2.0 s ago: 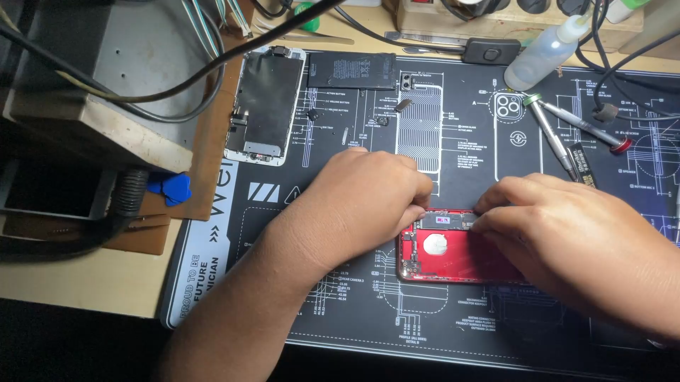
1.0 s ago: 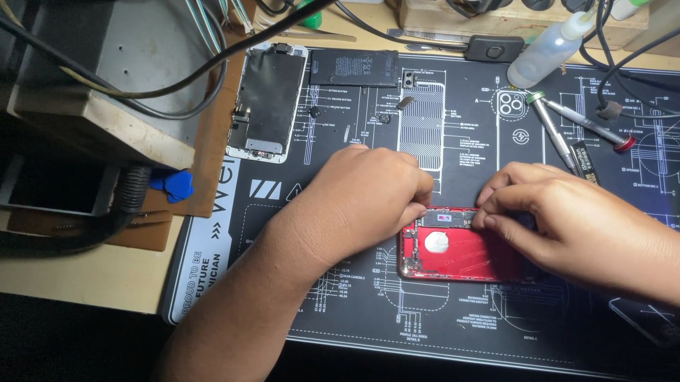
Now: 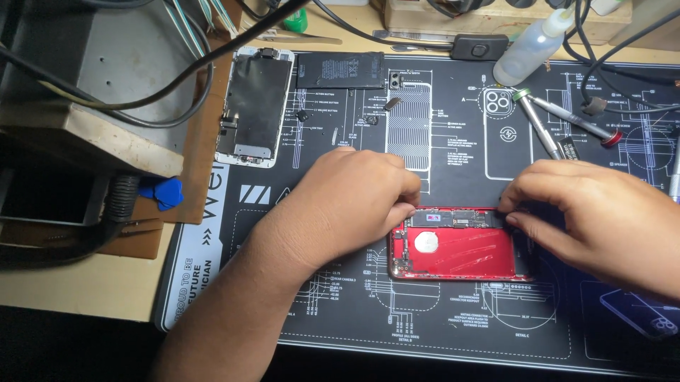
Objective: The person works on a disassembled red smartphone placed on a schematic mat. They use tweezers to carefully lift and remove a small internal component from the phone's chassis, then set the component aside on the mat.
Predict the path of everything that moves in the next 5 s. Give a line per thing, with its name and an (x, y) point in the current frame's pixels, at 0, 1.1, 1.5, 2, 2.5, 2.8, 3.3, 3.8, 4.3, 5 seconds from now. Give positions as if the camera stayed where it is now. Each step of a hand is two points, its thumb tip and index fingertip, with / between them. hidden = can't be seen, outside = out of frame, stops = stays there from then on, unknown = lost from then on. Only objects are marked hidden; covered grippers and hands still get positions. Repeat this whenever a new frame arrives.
right hand: (514, 219)/(511, 214) (493, 239)/(494, 233) (514, 215)/(506, 207) (494, 240)/(495, 233) (491, 240)/(489, 234) (485, 232)/(498, 226) (483, 225)/(501, 227) (486, 230)/(499, 227) (482, 226)/(504, 225) (500, 230)/(497, 224)

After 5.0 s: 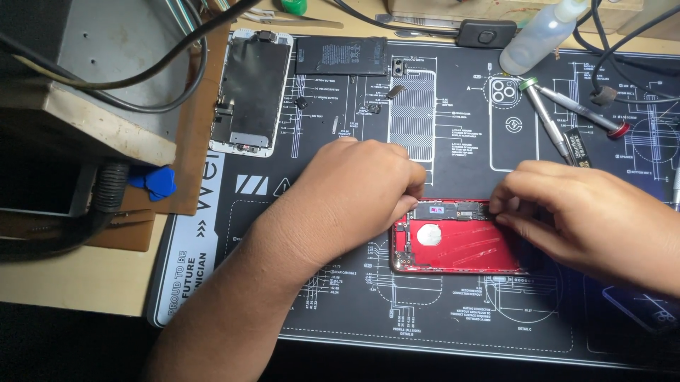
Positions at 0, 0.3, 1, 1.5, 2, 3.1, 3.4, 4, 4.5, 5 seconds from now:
right hand: (505, 223)/(502, 217) (501, 225)/(495, 220) (501, 230)/(506, 223) (502, 218)/(495, 217) (499, 230)/(491, 221) (484, 219)/(502, 219) (483, 219)/(502, 219) (500, 223)/(499, 217) (494, 227)/(502, 223) (492, 224)/(499, 217)

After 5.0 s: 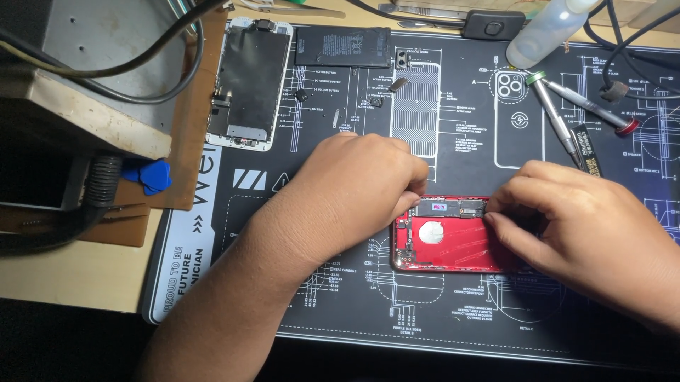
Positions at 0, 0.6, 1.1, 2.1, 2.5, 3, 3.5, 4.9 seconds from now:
right hand: (496, 222)/(502, 215) (498, 222)/(501, 216) (499, 233)/(502, 226) (501, 231)/(489, 222) (495, 218)/(500, 223) (493, 219)/(500, 221) (508, 227)/(494, 223) (517, 221)/(499, 212)

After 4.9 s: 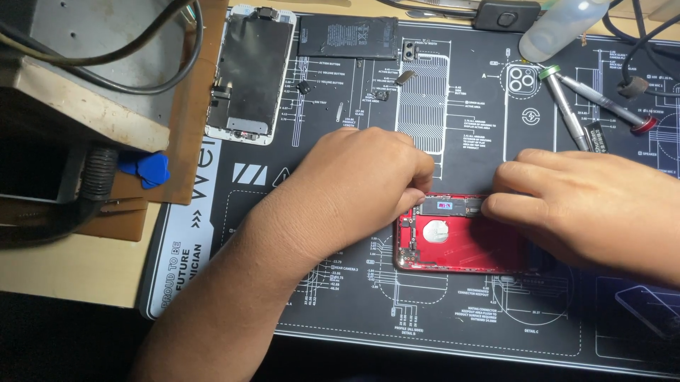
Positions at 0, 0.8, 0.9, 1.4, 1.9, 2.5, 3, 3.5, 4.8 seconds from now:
left hand: (415, 192)/(415, 194) (419, 193)/(417, 194) (419, 193)/(417, 194) (418, 192)/(417, 195) (418, 192)/(417, 195) (409, 189)/(416, 195) (428, 195)/(418, 191) stops
right hand: (524, 221)/(506, 211) (505, 218)/(515, 212) (510, 218)/(514, 214) (496, 226)/(499, 217) (506, 221)/(509, 216) (514, 217)/(514, 210) (503, 229)/(496, 221) (499, 231)/(497, 219) (504, 215)/(506, 213)

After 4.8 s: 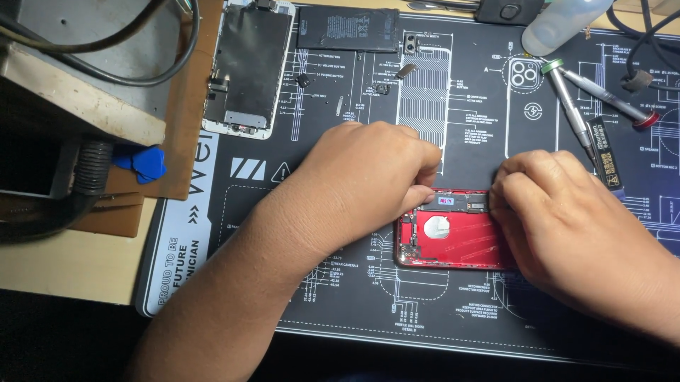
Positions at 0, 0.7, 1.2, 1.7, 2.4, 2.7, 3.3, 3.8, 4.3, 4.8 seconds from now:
red smartphone chassis: (471, 230) (471, 230) (471, 230) (471, 230) (471, 230) (471, 230) (471, 230) (471, 230) (481, 236) (488, 243)
left hand: (429, 193)/(419, 183) (429, 192)/(419, 184) (430, 195)/(418, 184) (431, 193)/(418, 184) (431, 193)/(420, 186) (432, 195)/(418, 186) (432, 196)/(418, 185) (432, 195)/(417, 186) (440, 288)/(454, 192) (436, 288)/(448, 199)
right hand: (505, 209)/(507, 207) (503, 211)/(504, 211) (515, 208)/(516, 204) (503, 219)/(507, 209) (513, 214)/(508, 204) (514, 219)/(501, 208) (510, 216)/(495, 209) (520, 219)/(514, 210) (514, 264)/(504, 205) (515, 259)/(509, 214)

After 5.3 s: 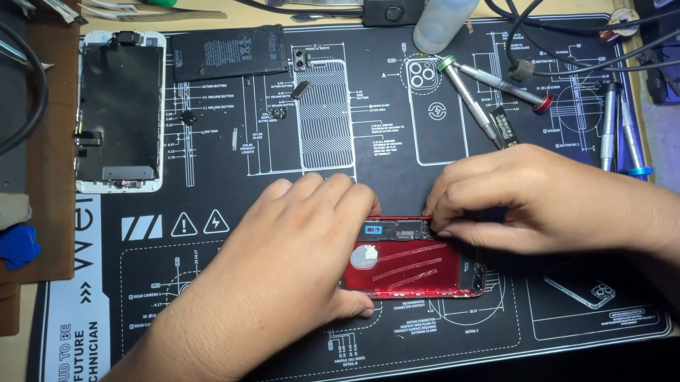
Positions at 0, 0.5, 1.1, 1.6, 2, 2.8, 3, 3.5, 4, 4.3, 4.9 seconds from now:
red smartphone chassis: (410, 258) (408, 257) (403, 263) (403, 262) (403, 262) (403, 264) (403, 262) (402, 259) (400, 258) (398, 258) (393, 254)
left hand: (369, 315)/(370, 219) (369, 319)/(355, 221) (353, 307)/(355, 229) (349, 300)/(353, 231) (349, 303)/(353, 230) (354, 301)/(356, 229) (352, 301)/(355, 231) (359, 306)/(356, 220) (359, 307)/(352, 223) (357, 308)/(350, 223) (351, 295)/(339, 228)
right hand: (446, 234)/(438, 236) (449, 239)/(432, 234) (458, 250)/(427, 244) (452, 248)/(430, 243) (442, 245)/(427, 241) (439, 241)/(420, 231) (445, 241)/(434, 233) (443, 236)/(437, 241) (434, 253)/(421, 246) (431, 252)/(413, 244) (436, 237)/(420, 215)

